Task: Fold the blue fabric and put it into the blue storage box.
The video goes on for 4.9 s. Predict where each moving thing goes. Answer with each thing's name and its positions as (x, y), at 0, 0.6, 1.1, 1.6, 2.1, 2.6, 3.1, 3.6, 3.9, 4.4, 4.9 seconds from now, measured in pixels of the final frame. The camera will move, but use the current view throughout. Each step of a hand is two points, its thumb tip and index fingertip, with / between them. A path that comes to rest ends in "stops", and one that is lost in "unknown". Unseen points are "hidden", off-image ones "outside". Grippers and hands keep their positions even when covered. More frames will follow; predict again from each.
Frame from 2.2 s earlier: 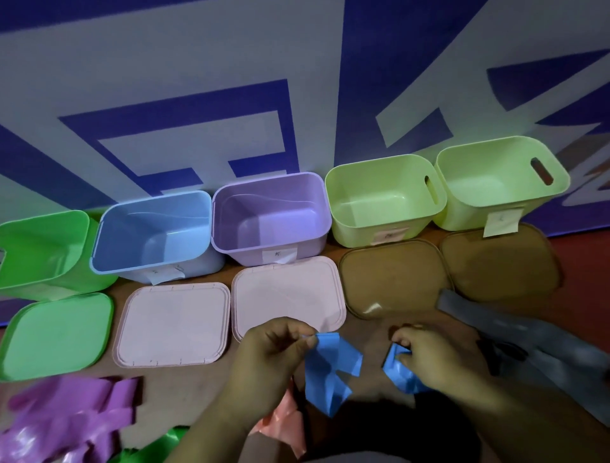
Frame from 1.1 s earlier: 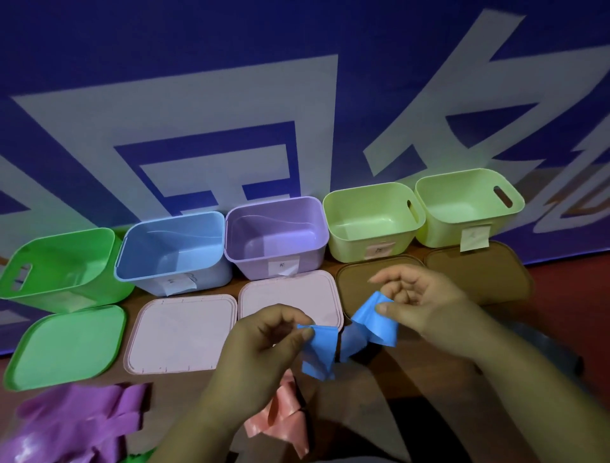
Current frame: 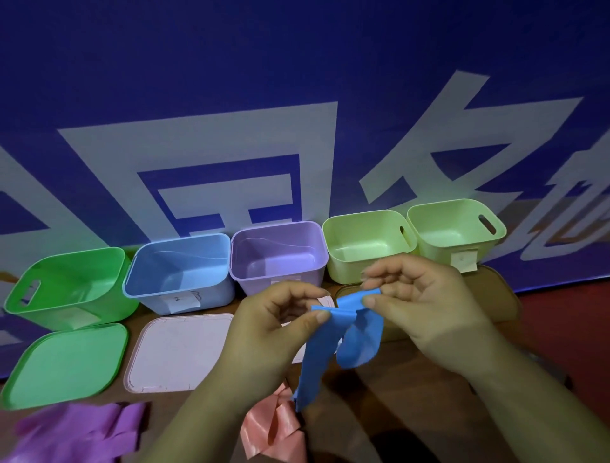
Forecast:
blue fabric strip: (338, 339) (332, 347) (339, 336) (331, 345) (334, 351) (338, 343) (349, 394) (326, 393) (327, 369) (320, 349) (320, 346)
left hand: (328, 314)/(330, 293) (323, 314)/(331, 296) (320, 321)/(315, 293) (328, 317)/(322, 295) (323, 305)/(321, 288) (317, 297)/(324, 271) (324, 356)/(335, 358) (301, 369)/(308, 375) (281, 346)/(284, 348) (264, 342)/(268, 342) (253, 344)/(265, 345)
right hand: (366, 302)/(364, 278) (349, 324)/(353, 291) (360, 288)/(361, 277) (351, 281)/(359, 273) (341, 305)/(354, 293) (342, 321)/(355, 286) (357, 360)/(354, 353) (334, 401)/(332, 386) (364, 372)/(361, 357) (386, 334)/(368, 325) (394, 332)/(388, 319)

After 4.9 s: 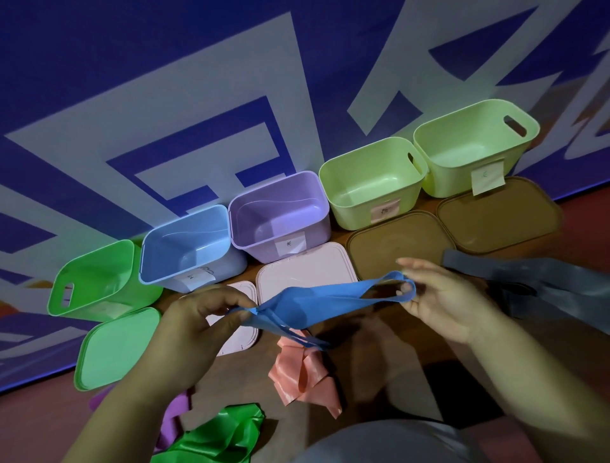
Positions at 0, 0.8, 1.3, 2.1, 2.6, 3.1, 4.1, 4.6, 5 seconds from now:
blue fabric strip: (319, 304) (323, 289) (318, 302) (321, 311) (286, 323) (293, 339) (198, 338) (133, 280) (188, 215)
left hand: (246, 314)/(254, 315) (234, 296)/(239, 288) (242, 302)/(247, 298) (249, 302)/(258, 292) (268, 303)/(273, 293) (272, 316)/(279, 305) (148, 277)/(140, 258) (165, 269)/(101, 196) (246, 217)/(135, 132)
right hand: (403, 274)/(395, 261) (407, 270)/(416, 250) (412, 274)/(411, 246) (388, 303)/(387, 291) (360, 294)/(358, 284) (294, 336)/(281, 296) (211, 273)/(195, 240) (109, 197)/(73, 170) (170, 104)/(144, 66)

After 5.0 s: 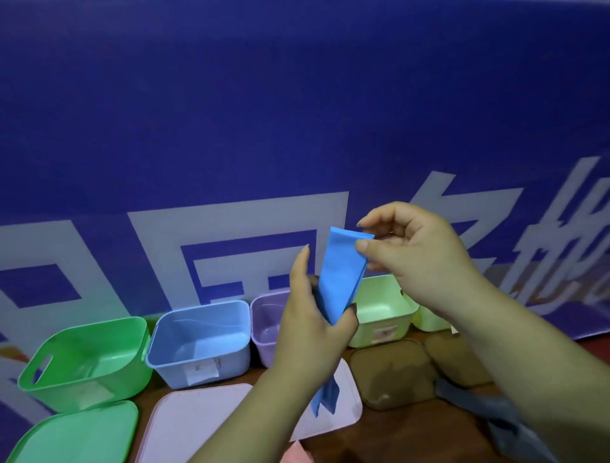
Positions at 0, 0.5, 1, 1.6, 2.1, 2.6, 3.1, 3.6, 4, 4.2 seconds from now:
blue fabric strip: (335, 296) (431, 298) (499, 310) (504, 285) (512, 283) (513, 282) (532, 281) (540, 280) (530, 278) (525, 291)
left hand: (357, 305)/(310, 245) (434, 280)/(378, 227) (466, 247)/(491, 228) (482, 238)/(509, 217) (474, 229)/(492, 215) (488, 235)/(503, 219) (506, 229)/(516, 214) (501, 225)/(506, 215) (501, 228)/(505, 217) (495, 233)/(499, 217)
right hand: (359, 241)/(359, 226) (435, 234)/(438, 220) (488, 228)/(491, 211) (506, 239)/(506, 215) (499, 225)/(502, 213) (509, 223)/(508, 210) (525, 226)/(523, 210) (527, 232)/(526, 209) (516, 235)/(513, 215) (511, 237)/(506, 215)

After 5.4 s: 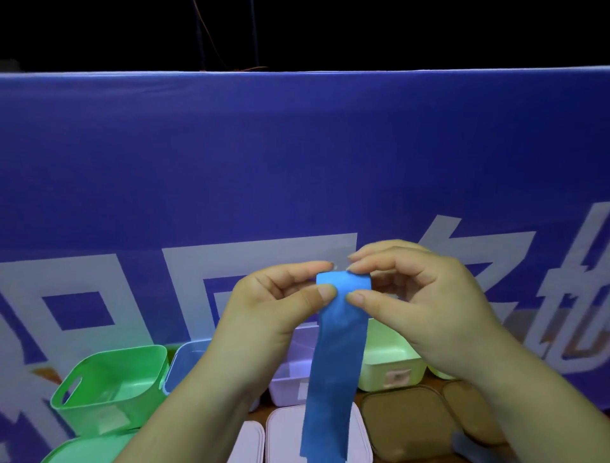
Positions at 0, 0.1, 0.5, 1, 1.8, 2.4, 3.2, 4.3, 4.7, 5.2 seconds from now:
blue fabric strip: (336, 363) (331, 355) (312, 337) (319, 343) (319, 336) (316, 344) (310, 341) (314, 342) (318, 345) (314, 351)
left hand: (330, 290)/(336, 269) (322, 289)/(326, 270) (312, 285)/(319, 256) (314, 287)/(319, 266) (312, 281)/(315, 264) (311, 293)/(312, 272) (305, 291)/(308, 262) (304, 288)/(312, 266) (309, 298)/(311, 267) (318, 297)/(315, 267)
right hand: (352, 297)/(348, 270) (343, 293)/(340, 269) (329, 272)/(326, 257) (331, 278)/(329, 267) (332, 277)/(328, 263) (331, 278)/(326, 270) (328, 294)/(327, 268) (329, 303)/(327, 275) (332, 298)/(328, 272) (339, 286)/(332, 271)

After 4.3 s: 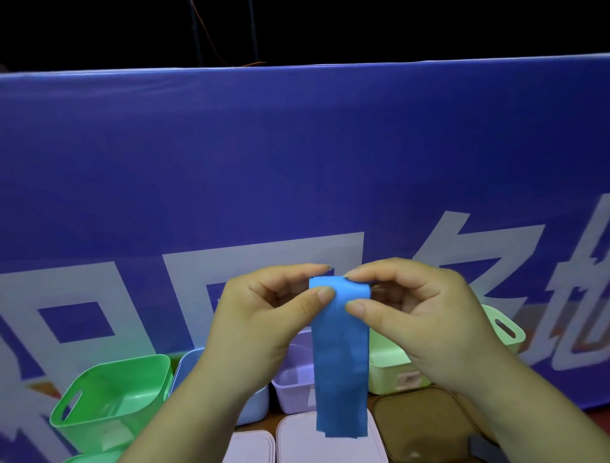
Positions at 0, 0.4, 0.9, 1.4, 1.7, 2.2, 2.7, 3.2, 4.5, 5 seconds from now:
blue fabric strip: (340, 355) (344, 358) (341, 366) (344, 348) (344, 360) (343, 352) (341, 348) (342, 354) (349, 347) (351, 349)
left hand: (327, 296)/(333, 270) (333, 306)/(332, 271) (342, 306)/(338, 272) (332, 303)/(332, 275) (330, 305)/(332, 274) (337, 307)/(333, 267) (334, 308)/(335, 274) (333, 308)/(332, 275) (334, 311)/(337, 281) (341, 313)/(335, 278)
right hand: (352, 310)/(350, 280) (355, 304)/(351, 276) (366, 292)/(354, 275) (356, 314)/(352, 280) (355, 310)/(351, 275) (364, 304)/(355, 273) (365, 303)/(352, 273) (355, 318)/(352, 283) (356, 318)/(357, 281) (367, 316)/(360, 282)

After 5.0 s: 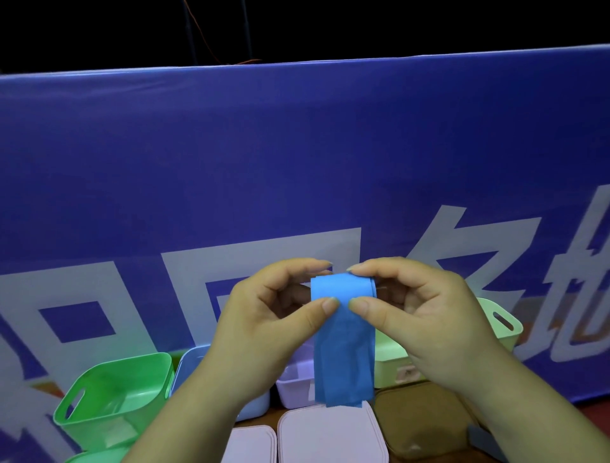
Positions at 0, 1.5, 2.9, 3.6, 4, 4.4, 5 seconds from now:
blue fabric strip: (344, 339) (347, 334) (347, 334) (351, 329) (351, 328) (357, 327) (356, 322)
left hand: (334, 305)/(328, 270) (337, 299)/(334, 273) (341, 311)/(332, 274) (341, 317)/(335, 279) (335, 316)/(337, 281) (347, 329)/(343, 276) (344, 318)/(340, 279)
right hand: (359, 307)/(352, 274) (362, 310)/(354, 272) (363, 315)/(355, 278) (371, 310)/(360, 272) (367, 322)/(359, 281) (376, 313)/(363, 286) (376, 313)/(363, 279)

